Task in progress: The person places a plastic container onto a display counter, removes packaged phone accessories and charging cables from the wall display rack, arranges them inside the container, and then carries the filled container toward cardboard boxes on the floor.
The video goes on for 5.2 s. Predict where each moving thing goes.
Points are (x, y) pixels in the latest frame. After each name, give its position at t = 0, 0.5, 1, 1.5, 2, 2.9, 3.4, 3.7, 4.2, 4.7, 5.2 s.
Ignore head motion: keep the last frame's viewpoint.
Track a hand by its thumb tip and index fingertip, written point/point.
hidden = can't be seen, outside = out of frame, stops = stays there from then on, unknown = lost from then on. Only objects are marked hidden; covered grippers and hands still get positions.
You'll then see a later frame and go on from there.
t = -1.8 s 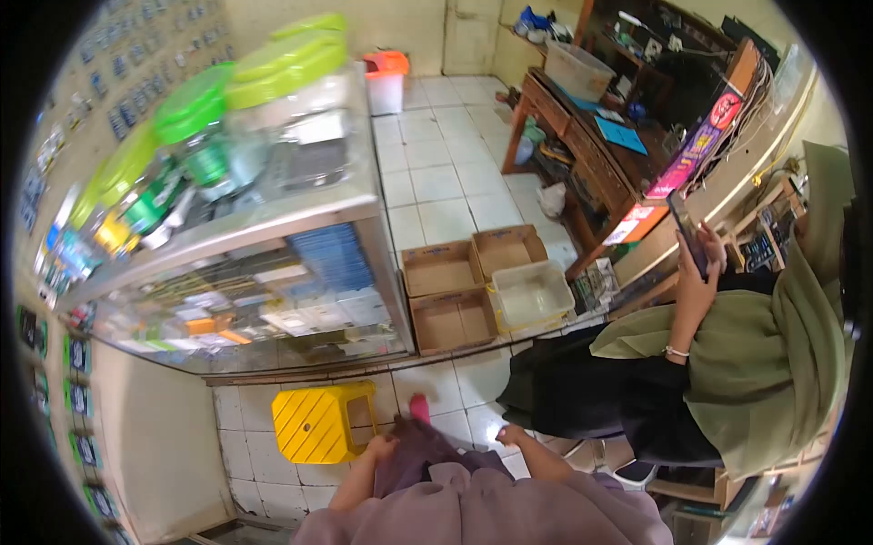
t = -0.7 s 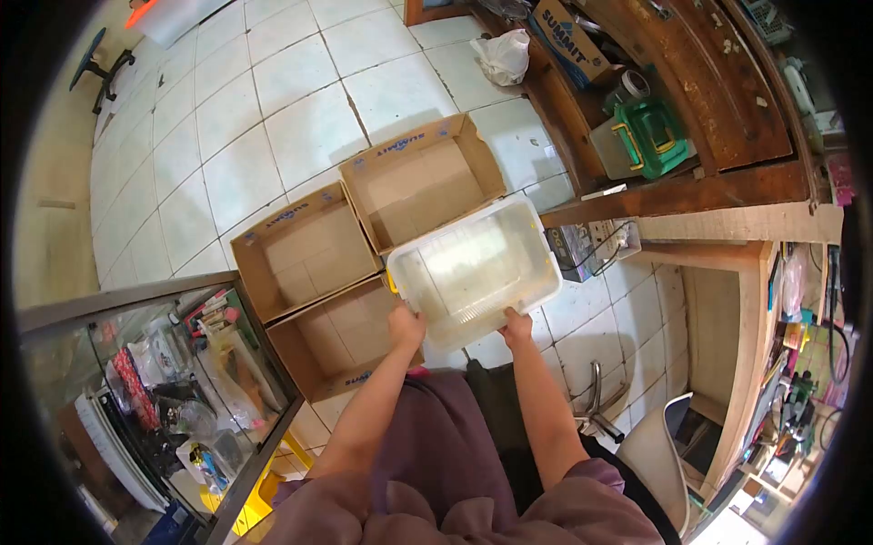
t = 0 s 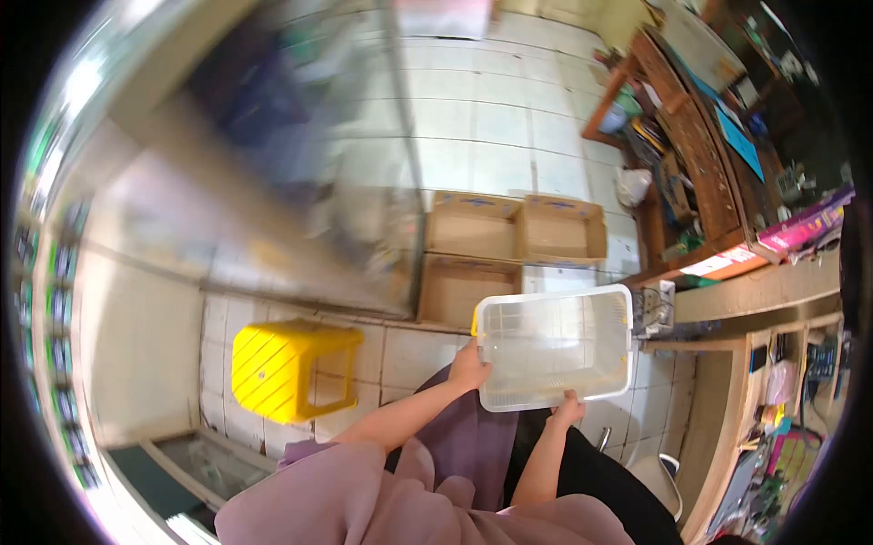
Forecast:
clear plastic container with yellow handles: (554, 346) (317, 474) hidden hidden hidden hidden hidden hidden hidden hidden hidden
yellow plastic stool: (291, 369) (291, 369) (291, 369) (291, 369) (291, 369) (206, 404) (132, 434) hidden hidden hidden hidden
left hand: (486, 358)/(479, 341) (226, 493)/(210, 473) unknown
right hand: (567, 389)/(572, 385) (356, 520)/(365, 500) unknown

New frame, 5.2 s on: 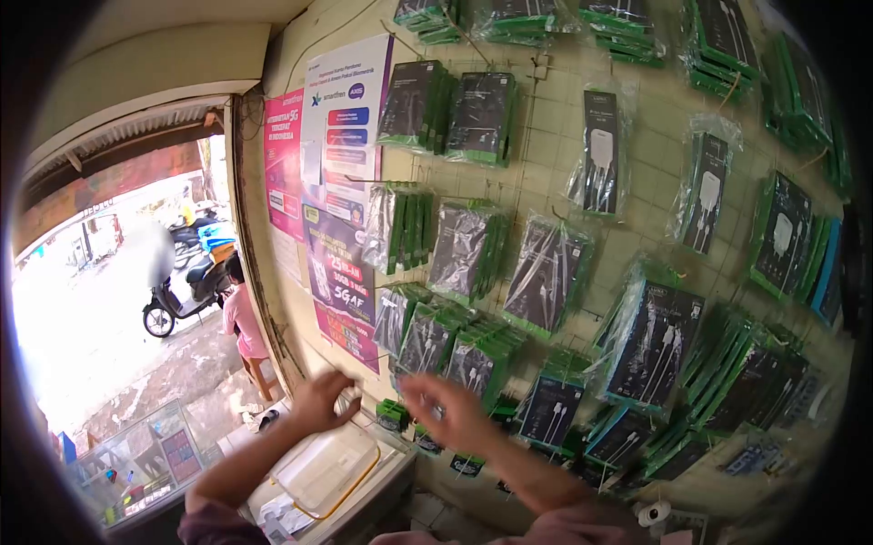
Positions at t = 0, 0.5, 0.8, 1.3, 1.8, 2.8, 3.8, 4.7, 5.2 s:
stack of black and green cable packs: (409, 104) (419, 105) (424, 99) (390, 70) (347, 40) (320, 432) (336, 440) stops
stack of black and green cable packs: (439, 114) (439, 114) (439, 114) (439, 114) (439, 114) (439, 114) (439, 114) (439, 114) (412, 97)
left hand: (357, 404)/(358, 392) (366, 133)/(353, 125) (393, 125)/(383, 128) (343, 88)/(339, 79) (312, 58)/(305, 65) (302, 448)/(288, 448) (316, 424)/(319, 427) (375, 137)/(376, 140) (390, 127)/(381, 123)
right hand: (411, 404)/(407, 387) (407, 122)/(449, 106) (402, 117)/(429, 120) (357, 61)/(367, 75) (312, 44)/(342, 55) (311, 422)/(321, 408) (329, 436)/(325, 425) (402, 155)/(427, 163) (395, 123)/(409, 127)

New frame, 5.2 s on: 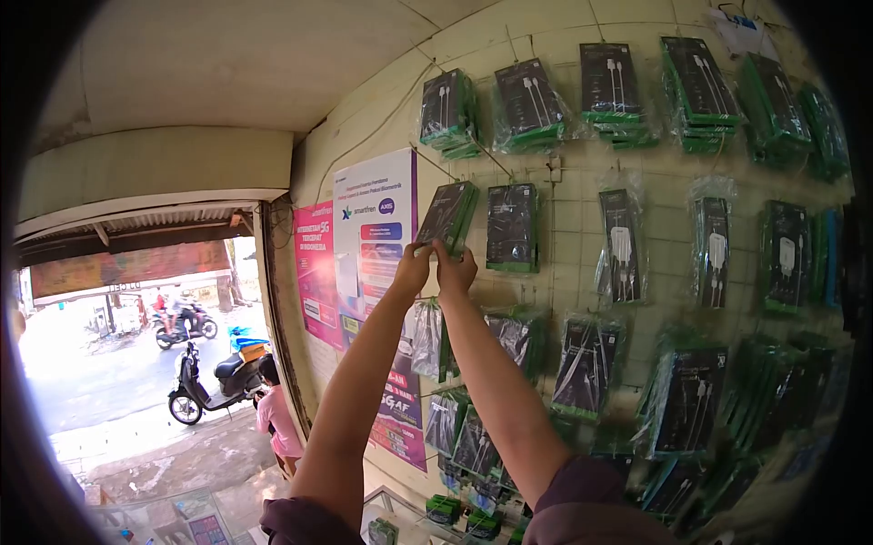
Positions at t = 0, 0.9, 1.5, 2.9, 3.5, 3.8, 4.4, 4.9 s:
stack of black and green cable packs: (447, 218) (326, 216) (306, 466) (375, 541) stops
stack of black and green accessory packs: (511, 226) (511, 226) (511, 226) (511, 226) (511, 226) (511, 226) (496, 211) (479, 204)
left hand: (430, 248)/(419, 242) (310, 242)/(295, 238) (294, 488)/(282, 477) (372, 541)/(373, 543) (438, 350)/(440, 342) (482, 252)/(472, 246) (472, 231)/(481, 235) (446, 227)/(459, 230)
right hand: (434, 243)/(446, 245) (338, 241)/(383, 232) (313, 463)/(321, 451) (397, 543)/(398, 538) (491, 350)/(496, 333) (521, 252)/(552, 242) (501, 233)/(500, 245) (481, 201)/(539, 188)

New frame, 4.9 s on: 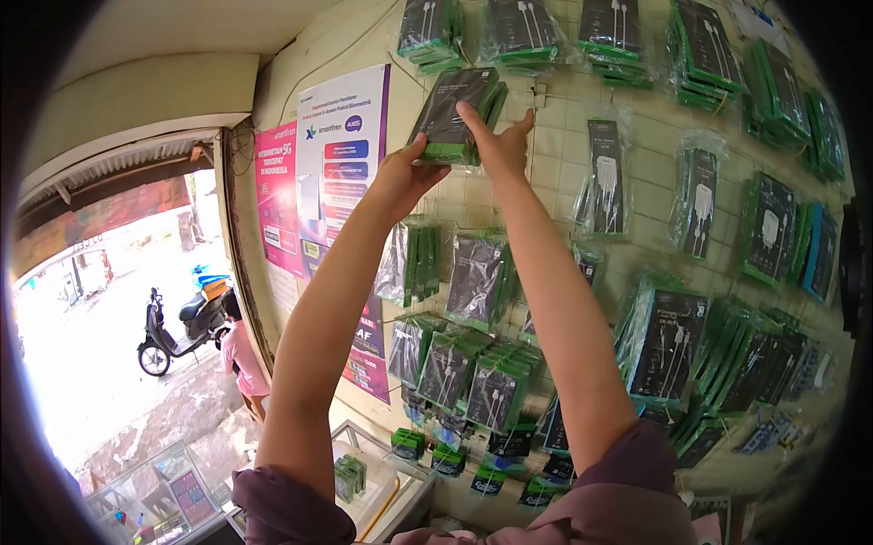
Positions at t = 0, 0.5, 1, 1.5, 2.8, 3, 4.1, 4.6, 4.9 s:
stack of black and green accessory packs: (458, 116) (420, 83) (280, 318) (323, 483) (335, 488) stops
plastic-wrapped charger boxes: (697, 200) (697, 200) (697, 200) (697, 200) (697, 200) (697, 200) (702, 185) (760, 148) (732, 143)
left hand: (421, 135)/(434, 141) (382, 107)/(393, 110) (274, 350)/(277, 349) (318, 483)/(321, 493) (364, 467)/(373, 466) (421, 453)/(432, 447) (696, 214)/(671, 211) (770, 166)/(726, 158) (746, 157)/(701, 143)
right hand: (463, 110)/(525, 107) (427, 62)/(445, 68) (287, 334)/(304, 306) (329, 494)/(338, 481) (398, 482)/(392, 478) (465, 481)/(457, 467) (697, 198)/(699, 200) (771, 148)/(756, 148) (733, 113)/(731, 134)

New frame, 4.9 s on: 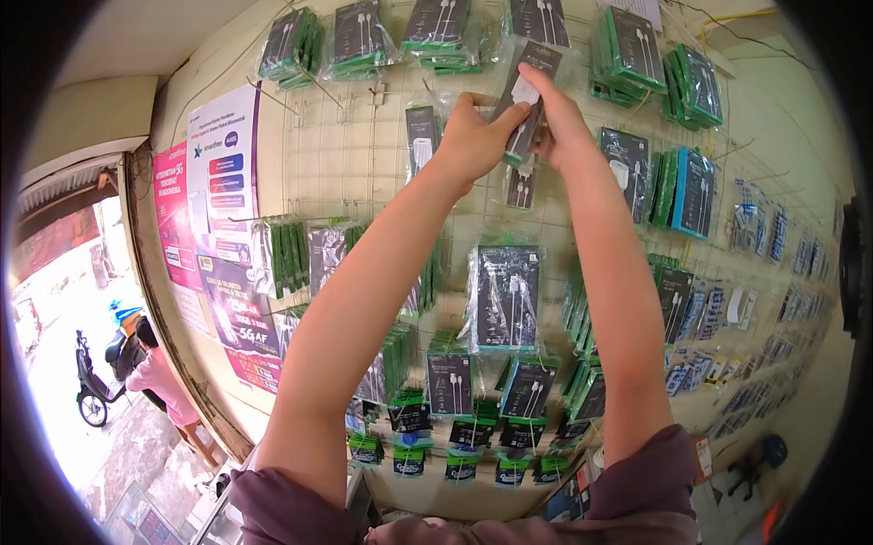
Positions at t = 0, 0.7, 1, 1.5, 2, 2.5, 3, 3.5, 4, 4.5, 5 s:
plastic-wrapped charger boxes: (525, 99) (506, 161) (378, 273) (245, 432) (284, 479) (300, 480) stops
plastic-wrapped charger boxes: (520, 184) (520, 184) (520, 184) (520, 184) (520, 184) (520, 184) (520, 184) (520, 184) (520, 184) (528, 150) (543, 130)
left hand: (526, 106)/(492, 107) (493, 189)/(461, 166) (365, 308)/(347, 277) (243, 459)/(230, 445) (277, 491)/(270, 490) (292, 480)/(296, 480) (290, 478)/(295, 487) (293, 453)/(299, 454) (486, 246)/(490, 216) (525, 166)/(510, 164) (539, 146)/(523, 140)
right hand: (520, 72)/(546, 94) (518, 90)/(522, 100) (365, 220)/(394, 199) (235, 413)/(245, 375) (274, 461)/(284, 459) (294, 479)/(299, 466) (302, 477)/(300, 468) (346, 439)/(343, 427) (531, 176)/(539, 174) (521, 148)/(539, 139) (543, 74)/(537, 76)

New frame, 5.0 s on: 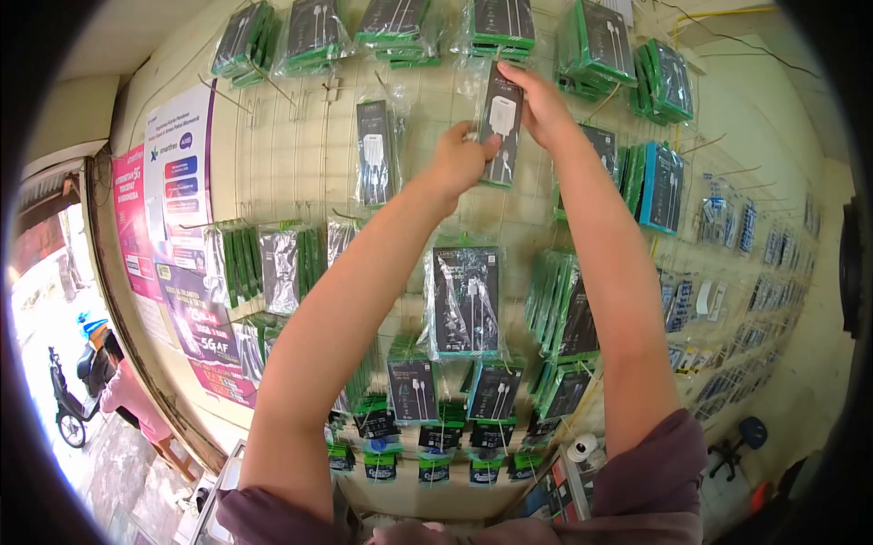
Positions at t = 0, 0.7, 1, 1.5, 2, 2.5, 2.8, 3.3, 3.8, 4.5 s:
plastic-wrapped charger boxes: (502, 123) (507, 110) (496, 118) (317, 236) (204, 436) (266, 494) (268, 492) (257, 481) (219, 440) hidden
plastic-wrapped charger boxes with green edges: (375, 151) (375, 151) (375, 151) (375, 151) (375, 151) (375, 151) (375, 151) (375, 151) (375, 151) (356, 118)
left hand: (497, 140)/(481, 134) (496, 127)/(477, 114) (485, 144)/(467, 126) (318, 268)/(316, 233) (209, 459)/(199, 444) (265, 498)/(271, 501) (266, 496)/(276, 503) (246, 460)/(249, 459) (282, 209)/(297, 200) (346, 100)/(353, 117)
right hand: (504, 64)/(498, 67) (513, 41)/(512, 46) (512, 45)/(508, 51) (340, 179)/(359, 141) (211, 437)/(214, 422) (269, 500)/(272, 495) (273, 493)/(276, 494) (271, 476)/(268, 469) (383, 193)/(386, 197) (359, 105)/(370, 116)

